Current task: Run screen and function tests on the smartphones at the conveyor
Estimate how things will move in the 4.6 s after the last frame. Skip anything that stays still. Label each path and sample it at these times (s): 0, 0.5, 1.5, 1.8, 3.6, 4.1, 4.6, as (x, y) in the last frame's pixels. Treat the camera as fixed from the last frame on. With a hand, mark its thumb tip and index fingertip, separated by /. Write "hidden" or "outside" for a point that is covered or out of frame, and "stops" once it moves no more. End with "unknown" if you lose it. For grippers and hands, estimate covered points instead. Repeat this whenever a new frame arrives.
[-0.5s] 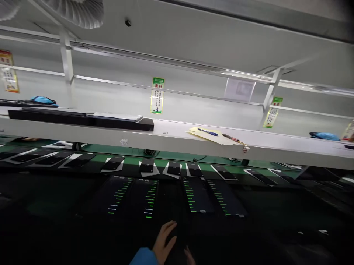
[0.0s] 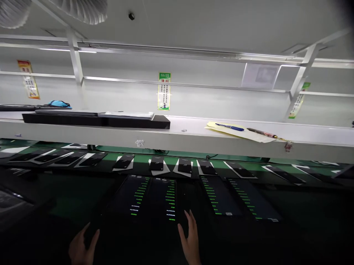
left hand: (97, 228)/(90, 223) (126, 208)/(125, 200) (146, 205)/(143, 196) (131, 200)/(123, 195) unknown
right hand: (181, 223)/(186, 212) (177, 209)/(180, 203) (191, 208)/(193, 203) (194, 207)/(194, 204) unknown

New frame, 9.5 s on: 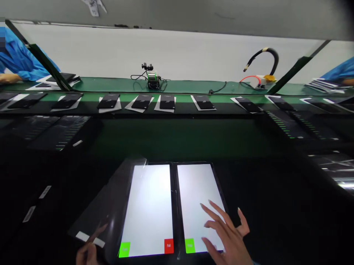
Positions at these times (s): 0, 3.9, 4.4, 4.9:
right hand: (204, 234)/(205, 229) outside unknown

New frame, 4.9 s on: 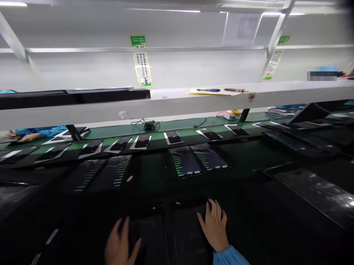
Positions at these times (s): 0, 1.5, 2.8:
black tablet: (147, 237) (138, 258) (139, 263)
black tablet: (192, 234) (195, 236) (195, 243)
left hand: (143, 229)/(138, 214) outside/(113, 254) outside/(113, 255)
right hand: (201, 211)/(206, 203) outside/(210, 222) unknown

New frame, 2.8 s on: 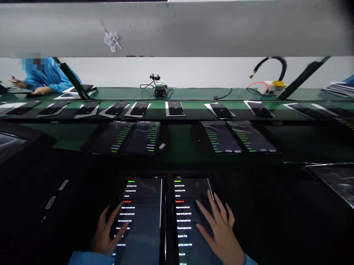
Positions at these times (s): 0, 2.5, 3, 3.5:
left hand: (122, 218)/(120, 204) (110, 257)/(103, 219) (114, 234)/(113, 214) outside/(104, 261)

